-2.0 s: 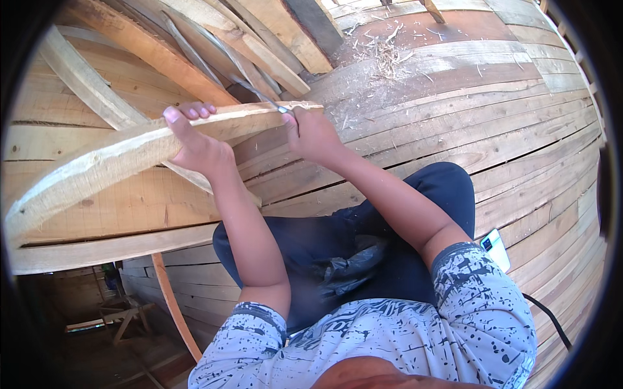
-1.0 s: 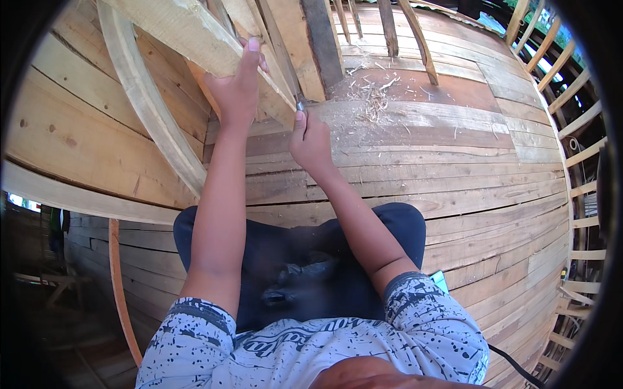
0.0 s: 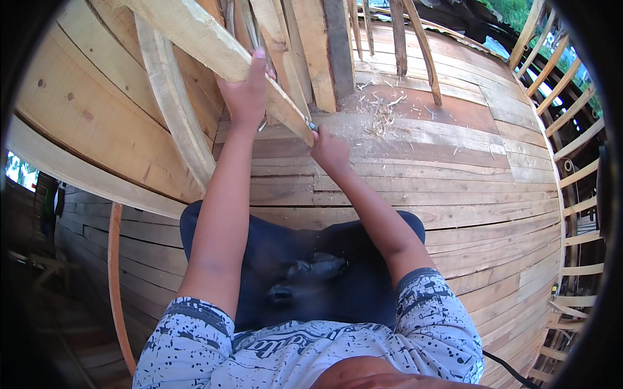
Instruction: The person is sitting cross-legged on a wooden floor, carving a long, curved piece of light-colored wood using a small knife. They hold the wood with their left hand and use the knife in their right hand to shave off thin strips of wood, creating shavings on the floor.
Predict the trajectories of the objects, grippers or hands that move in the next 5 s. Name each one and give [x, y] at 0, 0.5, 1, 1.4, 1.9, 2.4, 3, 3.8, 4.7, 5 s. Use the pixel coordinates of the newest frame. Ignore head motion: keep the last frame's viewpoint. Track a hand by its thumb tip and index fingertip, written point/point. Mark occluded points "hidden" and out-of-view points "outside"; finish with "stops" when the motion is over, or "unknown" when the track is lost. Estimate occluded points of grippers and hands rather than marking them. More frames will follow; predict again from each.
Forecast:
long curved light wood piece: [222, 54] [218, 64] [204, 92] [207, 102] [214, 108] [223, 96] [226, 102] [208, 105] [183, 127] [183, 116]
small carving knife: [311, 125] [336, 113] [310, 132] [292, 126] [298, 133] [315, 140] [303, 131] [300, 135] [316, 129] [309, 130]
left hand: [262, 50]/[256, 53] [253, 62]/[242, 62] [244, 82]/[241, 87] [249, 87]/[244, 93] [253, 89]/[248, 96] [268, 87]/[259, 93] [272, 85]/[263, 92] [241, 89]/[237, 100] [211, 107]/[213, 118] [214, 97]/[215, 108]
right hand: [314, 133]/[322, 134] [335, 119]/[332, 129] [311, 134]/[310, 149] [304, 134]/[302, 148] [302, 140]/[304, 146] [314, 143]/[312, 151] [306, 138]/[306, 146] [300, 142]/[297, 154] [315, 140]/[320, 140] [310, 141]/[314, 143]

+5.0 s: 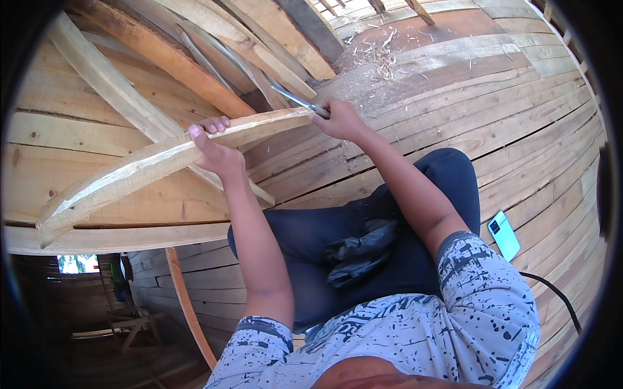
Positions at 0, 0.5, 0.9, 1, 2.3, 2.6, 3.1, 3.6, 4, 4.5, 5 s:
long curved light wood piece: [178, 155] [181, 149] [188, 145] [193, 143] [177, 153] [183, 155] [182, 131] [181, 155] [183, 156] [190, 146] [191, 143]
small carving knife: [311, 106] [307, 117] [302, 119] [307, 118] [296, 87] [313, 108] [312, 110] [336, 100] [306, 114] [301, 109] [316, 107]
left hand: [196, 125]/[204, 133] [202, 120]/[208, 128] [206, 115]/[211, 122] [210, 114]/[215, 122] [199, 120]/[201, 126] [203, 122]/[204, 128] [210, 105]/[211, 111] [197, 128]/[200, 133] [192, 128]/[196, 132] [193, 121]/[195, 128] [194, 122]/[200, 131]
right hand: [316, 116]/[322, 116] [310, 126]/[317, 131] [320, 111]/[324, 129] [320, 110]/[323, 128] [310, 81]/[314, 97] [325, 98]/[336, 106] [319, 105]/[323, 114] [340, 98]/[343, 113] [314, 117]/[322, 133] [309, 114]/[318, 134] [320, 115]/[326, 131]

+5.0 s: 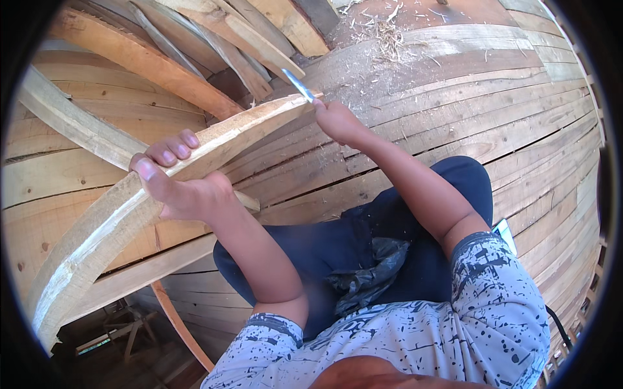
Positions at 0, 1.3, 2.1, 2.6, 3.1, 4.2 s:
long curved light wood piece: [144, 194] [164, 192] [169, 174] [163, 166] [167, 167] [166, 177]
small carving knife: [309, 96] [301, 107] [310, 94] [313, 93] [304, 94] [304, 97]
left hand: [140, 163]/[153, 169] [131, 168]/[156, 163] [132, 185]/[153, 159] [124, 191]/[145, 155] [132, 203]/[145, 159] [137, 181]/[160, 153]
right hand: [314, 106]/[320, 125] [306, 105]/[313, 128] [302, 101]/[306, 125] [304, 98]/[313, 123] [304, 103]/[311, 128] [311, 102]/[311, 126]

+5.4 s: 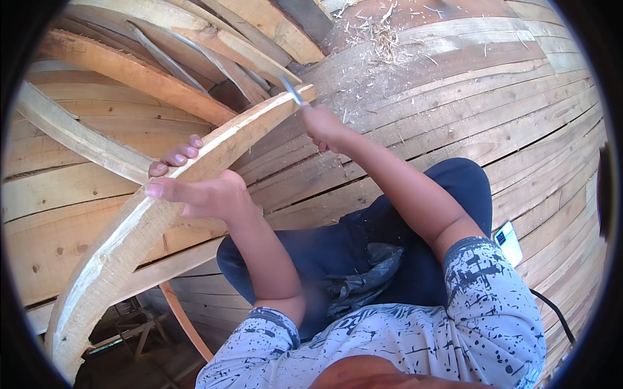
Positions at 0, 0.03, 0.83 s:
small carving knife: [298, 99] [309, 96] [331, 91]
right hand: [294, 105]/[301, 131] [298, 103]/[304, 129] [319, 101]/[325, 112]

